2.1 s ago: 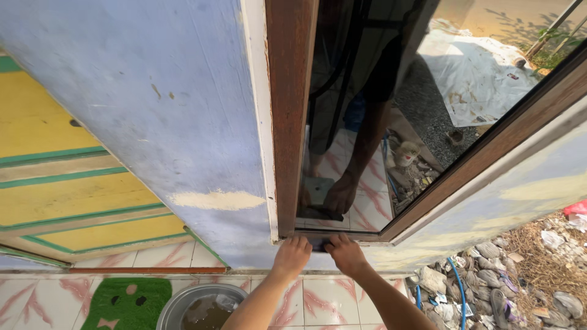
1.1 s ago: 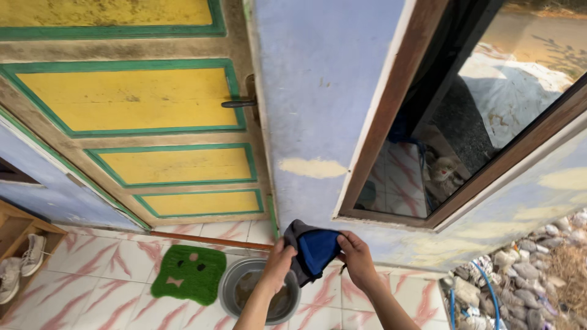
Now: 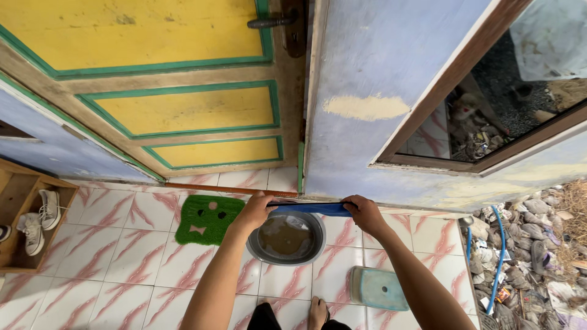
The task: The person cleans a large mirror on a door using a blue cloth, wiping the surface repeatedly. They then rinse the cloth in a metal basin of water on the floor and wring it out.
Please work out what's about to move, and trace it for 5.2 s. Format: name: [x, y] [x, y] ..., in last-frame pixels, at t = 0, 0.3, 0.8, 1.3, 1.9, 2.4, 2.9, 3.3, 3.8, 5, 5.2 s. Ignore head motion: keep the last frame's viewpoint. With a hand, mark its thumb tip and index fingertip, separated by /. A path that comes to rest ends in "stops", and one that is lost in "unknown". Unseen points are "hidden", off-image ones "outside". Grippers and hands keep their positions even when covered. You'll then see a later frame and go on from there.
blue cloth: [310, 208] [302, 222] [302, 232] [301, 236] [304, 239] [302, 244] [310, 220] [300, 226] [302, 219] [305, 230] [305, 231]
left hand: [272, 207]/[275, 202] [275, 216]/[275, 211] [280, 231]/[280, 223] [294, 253]/[299, 225] [289, 241]/[297, 230] [288, 248]/[290, 233] [308, 228]/[308, 221] [307, 224]/[314, 208] [294, 222]/[298, 207] [299, 227]/[300, 226] [299, 229]/[298, 230]
right hand: [346, 205]/[344, 202] [335, 213]/[333, 212] [325, 230]/[325, 227] [313, 243]/[310, 229] [317, 243]/[314, 234] [317, 253]/[314, 250] [325, 220]/[324, 217] [303, 236]/[302, 216] [309, 227]/[305, 223] [305, 233]/[310, 229] [305, 234]/[309, 230]

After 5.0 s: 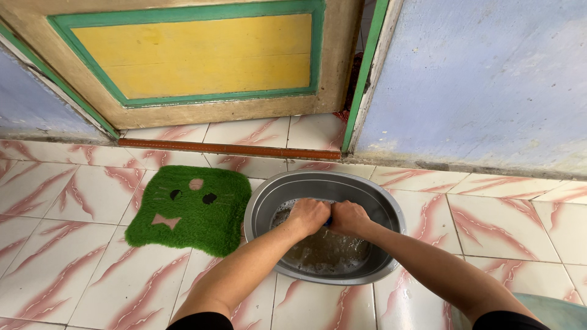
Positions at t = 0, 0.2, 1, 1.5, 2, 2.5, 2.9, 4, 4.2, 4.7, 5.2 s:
blue cloth: [328, 220] [328, 222] [324, 219] [308, 225] [318, 220] [317, 243] [320, 245] [336, 206] [338, 207] [327, 222] [326, 213]
left hand: [318, 214]/[319, 212] [317, 217]/[316, 219] [313, 226]/[317, 210] [314, 221]/[312, 216] [310, 237]/[313, 221] [299, 261]/[301, 234] [299, 250]/[306, 234] [331, 189]/[326, 175] [317, 209]/[326, 177] [318, 228]/[317, 219] [325, 201]/[331, 209]
right hand: [329, 225]/[336, 219] [329, 226]/[335, 221] [327, 236]/[329, 213] [331, 223]/[331, 208] [342, 223]/[340, 209] [346, 250]/[340, 235] [349, 258]/[345, 240] [329, 222]/[328, 210] [335, 219]/[330, 213] [338, 233]/[341, 226] [325, 222]/[323, 213]

